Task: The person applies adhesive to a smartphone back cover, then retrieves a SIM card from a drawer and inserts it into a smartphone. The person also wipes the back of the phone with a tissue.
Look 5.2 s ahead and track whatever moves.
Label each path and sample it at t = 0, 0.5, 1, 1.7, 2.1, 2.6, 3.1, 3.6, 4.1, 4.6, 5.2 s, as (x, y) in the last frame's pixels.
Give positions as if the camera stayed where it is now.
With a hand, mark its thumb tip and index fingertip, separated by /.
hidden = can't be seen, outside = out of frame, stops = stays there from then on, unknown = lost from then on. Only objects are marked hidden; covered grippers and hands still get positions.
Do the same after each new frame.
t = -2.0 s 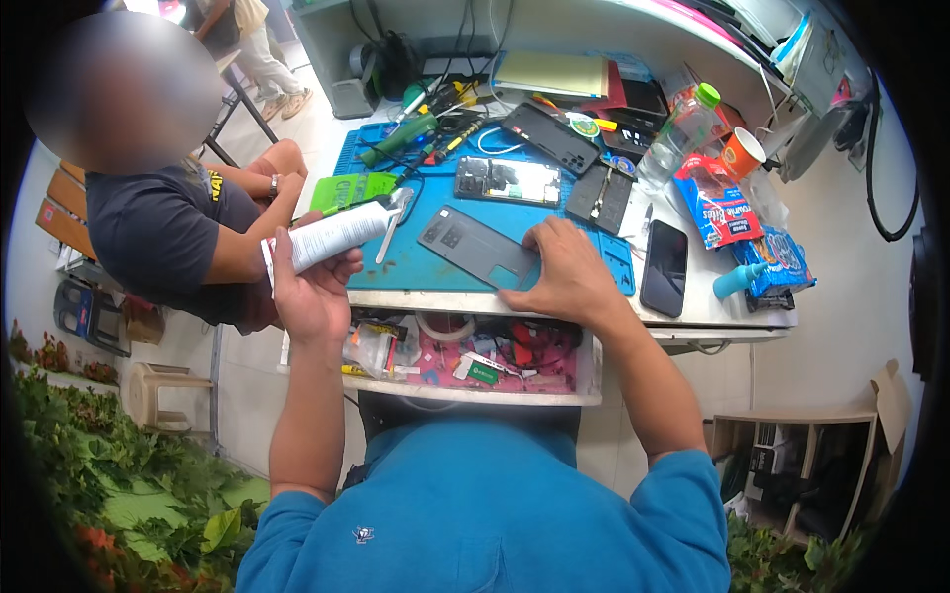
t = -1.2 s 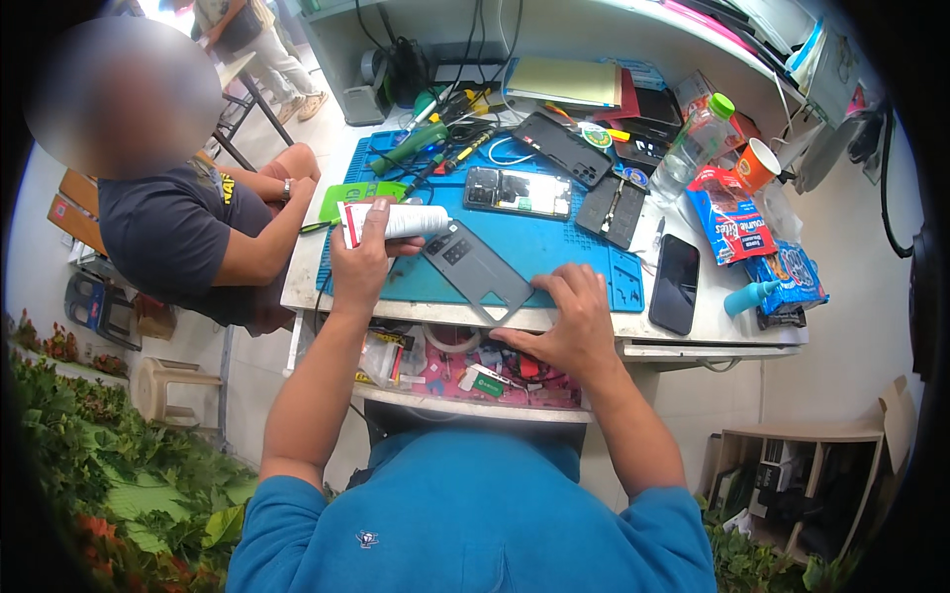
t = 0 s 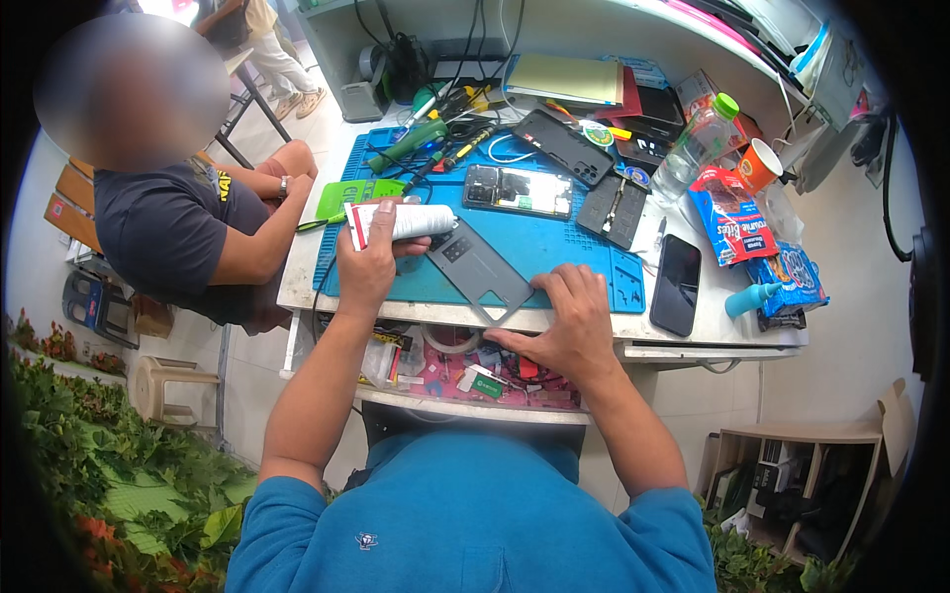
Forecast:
white adhesive tube: (401, 222) (405, 223) (409, 225) (417, 230) (421, 235) (428, 240) (435, 245) (443, 251) (451, 258) (458, 264) (464, 270)
left hand: (384, 200)/(405, 203) (389, 201)/(409, 204) (393, 203)/(417, 206) (402, 207)/(419, 206) (407, 212)/(425, 214) (413, 215)/(433, 220) (419, 221)/(438, 224) (428, 226)/(452, 231) (438, 233)/(458, 237) (445, 240)/(463, 243) (451, 246)/(470, 249)

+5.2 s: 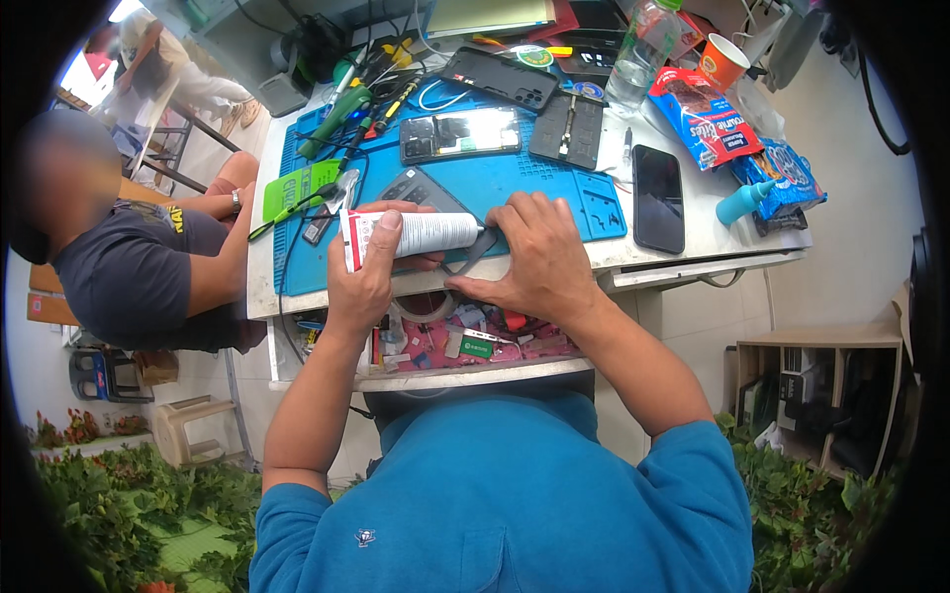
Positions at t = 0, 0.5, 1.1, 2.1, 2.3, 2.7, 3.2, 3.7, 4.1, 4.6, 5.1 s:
white adhesive tube: (413, 233) (418, 237) (380, 225) (426, 193) (427, 194) (429, 198) (431, 206) (431, 213) (434, 221) (433, 229) (265, 194)
gray phone back cover: (441, 219) (439, 218) (440, 242) (453, 240) (453, 240) (453, 240) (453, 240) (453, 240) (453, 240) (453, 240) (439, 241)
left hand: (390, 212)/(415, 208) (398, 216)/(421, 211) (345, 202)/(382, 197) (408, 164)/(428, 168) (410, 166)/(428, 170) (412, 169)/(429, 174) (413, 175)/(432, 181) (416, 183)/(431, 188) (419, 189)/(436, 196) (417, 195)/(437, 203) (225, 212)/(248, 184)
right hand: (462, 284)/(496, 226) (463, 284)/(494, 226) (478, 274)/(496, 221) (509, 263)/(530, 235) (510, 262)/(532, 236) (511, 261)/(533, 239) (511, 260)/(533, 237) (511, 261)/(533, 237) (511, 260)/(532, 236) (510, 260)/(531, 236) (492, 278)/(484, 205)

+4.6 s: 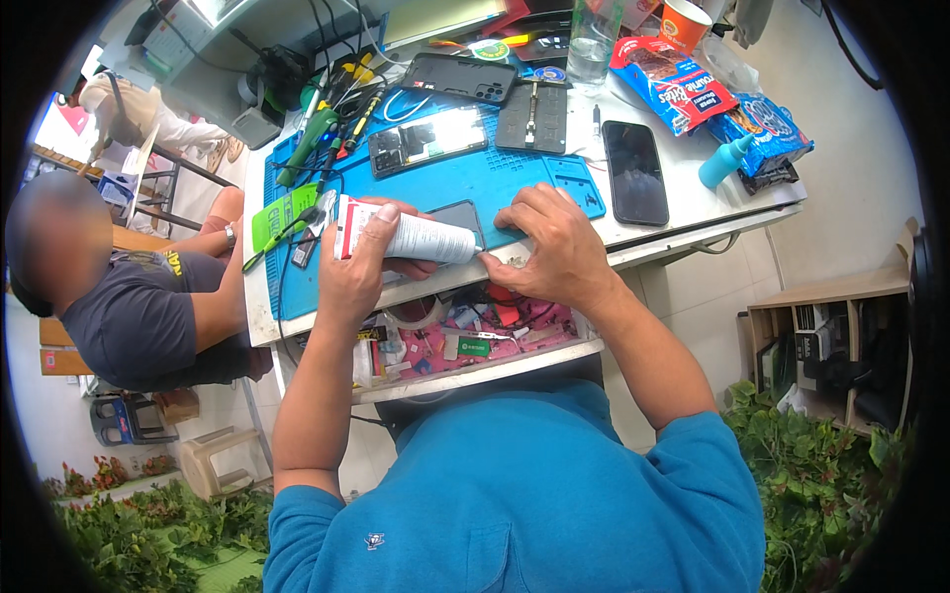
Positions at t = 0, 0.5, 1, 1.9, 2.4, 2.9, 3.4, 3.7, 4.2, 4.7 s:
white adhesive tube: (408, 237) (250, 227) (225, 296) (328, 195) (351, 192) (355, 193) (358, 194) stops
left hand: (386, 207)/(410, 211) (215, 250)/(231, 220) (200, 324)/(215, 293) (308, 190)/(322, 175) (333, 179)/(346, 172) (338, 177)/(349, 173) (340, 178)/(354, 174) (340, 179)/(356, 174) stops
right hand: (493, 256)/(510, 229) (475, 277)/(455, 207) (454, 252)/(416, 210) (463, 314)/(488, 227) (442, 311)/(482, 238) (479, 288)/(482, 243) stops

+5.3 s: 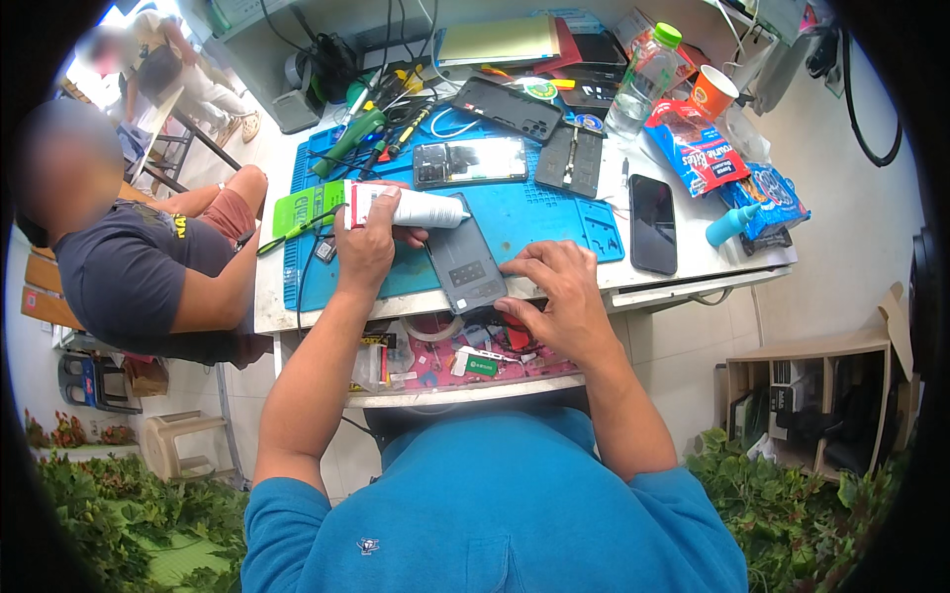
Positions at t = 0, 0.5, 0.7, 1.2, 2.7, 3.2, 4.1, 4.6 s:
white adhesive tube: (405, 208) (408, 211) (409, 214) (414, 219) (397, 204) (385, 197) (387, 200) (408, 219)
left hand: (391, 189)/(405, 187) (392, 193)/(409, 193) (394, 194)/(411, 195) (400, 199)/(417, 200) (367, 184)/(392, 185) (347, 176)/(380, 180) (348, 177)/(382, 183) (377, 192)/(405, 200)

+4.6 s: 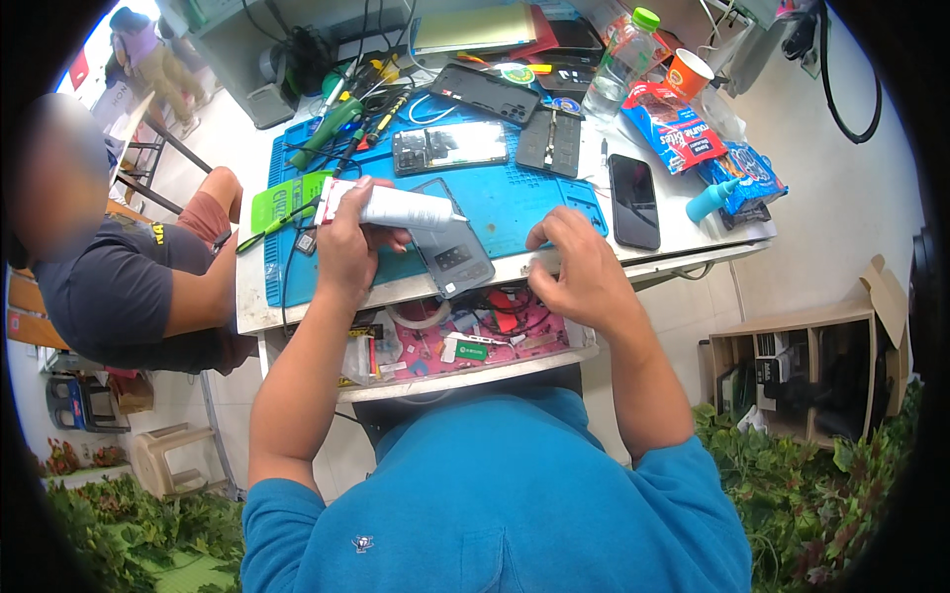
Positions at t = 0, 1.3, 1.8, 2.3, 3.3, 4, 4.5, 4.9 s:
white adhesive tube: (390, 206) (407, 221) (412, 227) (418, 234) (366, 196) (364, 197) (401, 194) (402, 195)
left hand: (359, 179)/(386, 187) (389, 198)/(406, 201) (394, 203)/(412, 205) (404, 208)/(418, 209) (318, 178)/(353, 176) (327, 175)/(358, 173) (396, 169)/(404, 172) (394, 170)/(402, 173)
right hand: (538, 264)/(541, 248) (505, 276)/(529, 264) (506, 277)/(528, 263) unknown

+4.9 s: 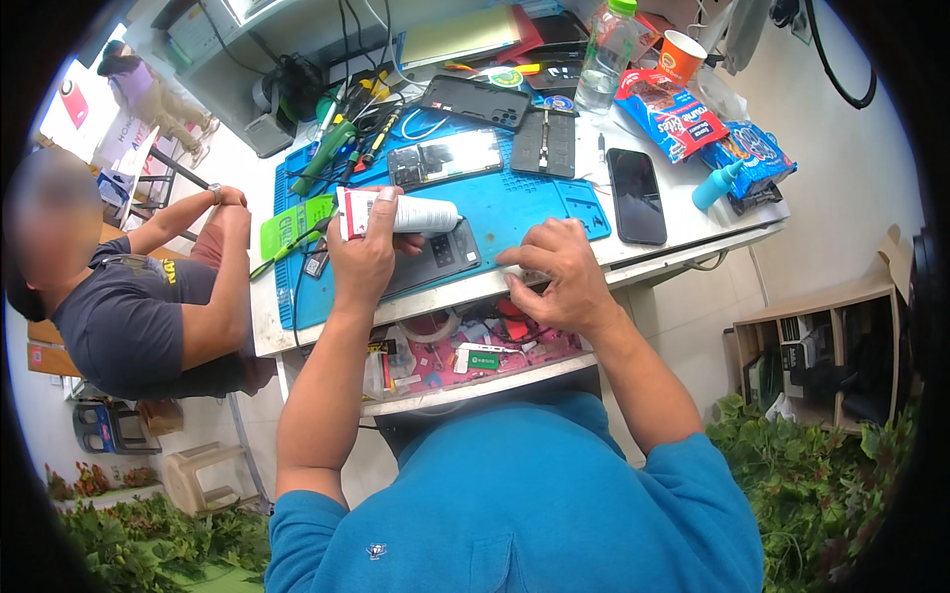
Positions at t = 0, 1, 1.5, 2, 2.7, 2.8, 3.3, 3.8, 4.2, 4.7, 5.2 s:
white adhesive tube: (399, 213) (406, 221) (410, 227) (415, 235) (363, 222) (356, 226) (603, 314) (672, 309) (633, 310) (551, 315) (539, 326)
small white tube cap: hidden hidden hidden hidden hidden hidden hidden (531, 344) (528, 345) (478, 286) (469, 303)
left hand: (388, 190)/(399, 191) (397, 196)/(408, 202) (398, 200)/(410, 208) (406, 207)/(416, 215) (317, 208)/(354, 195) (315, 232)/(346, 196) (534, 384)/(558, 337) (518, 348)/(525, 332) (519, 357)/(532, 340) (475, 288)/(474, 279) (463, 307)/(467, 292)
right hand: (512, 283)/(509, 266) (507, 287)/(506, 272) (511, 279)/(517, 271) (516, 275)/(516, 269) (559, 248)/(559, 238) (565, 262)/(562, 240) (572, 309)/(573, 302) (624, 327)/(639, 305) (587, 334)/(602, 310) (520, 337)/(534, 300) (490, 344)/(500, 323)

